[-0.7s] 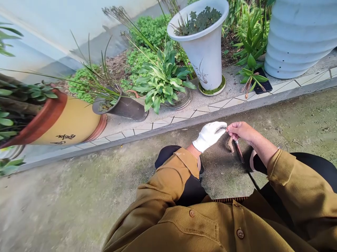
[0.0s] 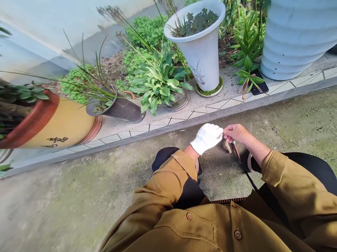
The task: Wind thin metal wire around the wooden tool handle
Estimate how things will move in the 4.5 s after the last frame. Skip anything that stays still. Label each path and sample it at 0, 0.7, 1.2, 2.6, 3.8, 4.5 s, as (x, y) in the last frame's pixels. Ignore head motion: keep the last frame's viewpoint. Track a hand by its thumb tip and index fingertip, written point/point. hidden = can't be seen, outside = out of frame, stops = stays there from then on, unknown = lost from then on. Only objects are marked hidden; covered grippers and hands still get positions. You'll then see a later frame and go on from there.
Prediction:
thin metal wire: (223, 134) (266, 91) hidden hidden (218, 137) (218, 136)
white work glove: (207, 137) (204, 138) (201, 141) (203, 144) (198, 139) (198, 139)
left hand: (221, 134)/(218, 135) (218, 135)/(219, 137) (214, 138)/(215, 140) (217, 142)/(216, 144) (215, 141)/(218, 140) (216, 138)/(218, 138)
right hand: (222, 133)/(224, 135) (269, 91)/(265, 88) (251, 86)/(265, 82) (234, 118)/(230, 116) (218, 136)/(221, 141) (219, 135)/(221, 141)

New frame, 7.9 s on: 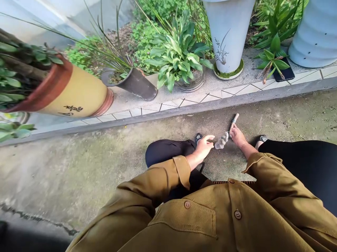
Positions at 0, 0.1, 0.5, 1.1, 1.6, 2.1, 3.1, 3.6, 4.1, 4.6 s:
curved wooden handle: (233, 122) (233, 122) (232, 130) stops
left hand: (212, 144)/(216, 137) (214, 136)/(219, 134) (224, 128)/(226, 128) (226, 127)/(226, 129) (221, 127)/(223, 126) (222, 121)/(223, 123) (224, 121)/(224, 124) (225, 121)/(225, 122) (223, 125)/(224, 125) (224, 127)/(224, 128)
right hand: (227, 131)/(230, 134) (226, 132)/(228, 134) (234, 126)/(235, 130) (231, 122)/(230, 125) (230, 123)/(230, 125) (229, 120)/(228, 121) (227, 123)/(226, 127) (226, 120)/(228, 124) (227, 122)/(226, 125) (228, 125)/(226, 128)

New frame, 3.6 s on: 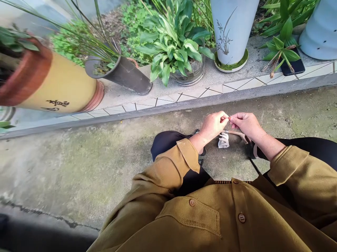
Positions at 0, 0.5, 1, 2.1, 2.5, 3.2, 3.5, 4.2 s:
left hand: (227, 119)/(227, 120) (225, 124)/(225, 124) (225, 126)/(225, 127) (228, 123)/(227, 128) (227, 121)/(227, 122) (226, 117)/(228, 119) (228, 119)/(230, 119) (228, 119)/(230, 120)

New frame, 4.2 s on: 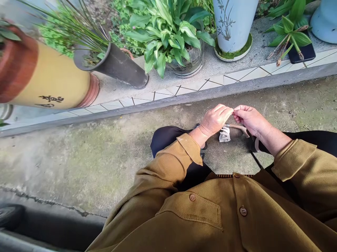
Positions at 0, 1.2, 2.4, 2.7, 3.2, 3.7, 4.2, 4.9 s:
thin metal wire: (233, 111) (236, 114) (234, 115) (232, 115) (232, 115) (231, 117) (232, 118) (231, 119)
left hand: (230, 113)/(232, 113) (232, 115)/(233, 115) (228, 117)/(229, 118) (226, 115)/(227, 117) (224, 116)/(226, 119) (225, 121)/(228, 115) (228, 120)/(228, 123) (227, 120)/(225, 127)
right hand: (233, 113)/(236, 114) (235, 115)/(237, 116) (232, 119)/(234, 119) (235, 116)/(234, 118) (236, 117)/(236, 119) (238, 118)/(237, 120) (235, 120)/(233, 121) (235, 121)/(232, 124)

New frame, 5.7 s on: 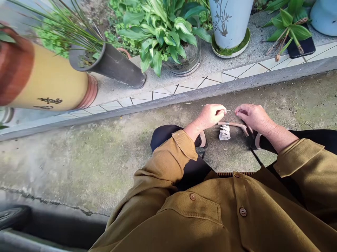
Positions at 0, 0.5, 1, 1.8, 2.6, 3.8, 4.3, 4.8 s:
thin metal wire: (231, 111) (231, 115) (231, 115) (230, 113) (231, 114) (230, 120) (229, 121) (227, 122)
left hand: (222, 112)/(226, 115) (227, 117)/(229, 120) (226, 117)/(227, 120) (224, 114)/(223, 120) (224, 115)/(227, 120) (225, 124)/(226, 126) (225, 122)/(221, 126) (220, 123)/(220, 127)
right hand: (238, 114)/(235, 114) (237, 115)/(232, 116) (236, 118)/(234, 117) (236, 115)/(235, 117) (239, 113)/(234, 114) (231, 123)/(234, 128) (232, 123)/(238, 130) (234, 121)/(228, 120)

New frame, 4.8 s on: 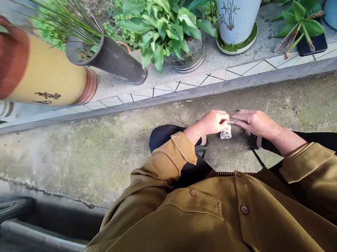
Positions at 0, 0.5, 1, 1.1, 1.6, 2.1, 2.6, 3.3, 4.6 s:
thin metal wire: (231, 121) (232, 125) (232, 124) (234, 119) (236, 111) (233, 118) (234, 116) (235, 119) (235, 115)
left hand: (223, 122)/(223, 126) (226, 128)/(222, 133) (227, 127)/(225, 130) (230, 122)/(234, 120) (233, 113)/(233, 119) (231, 117)/(231, 122) (233, 119)/(234, 122) (232, 121)/(233, 124) (232, 117)/(232, 120)
right hand: (237, 121)/(231, 120) (230, 130)/(243, 136) (234, 127)/(248, 134) (235, 125)/(248, 132) (241, 115)/(252, 125) (243, 113)/(242, 112) (239, 117)/(237, 116) (237, 119)/(236, 124) (239, 116)/(238, 116)

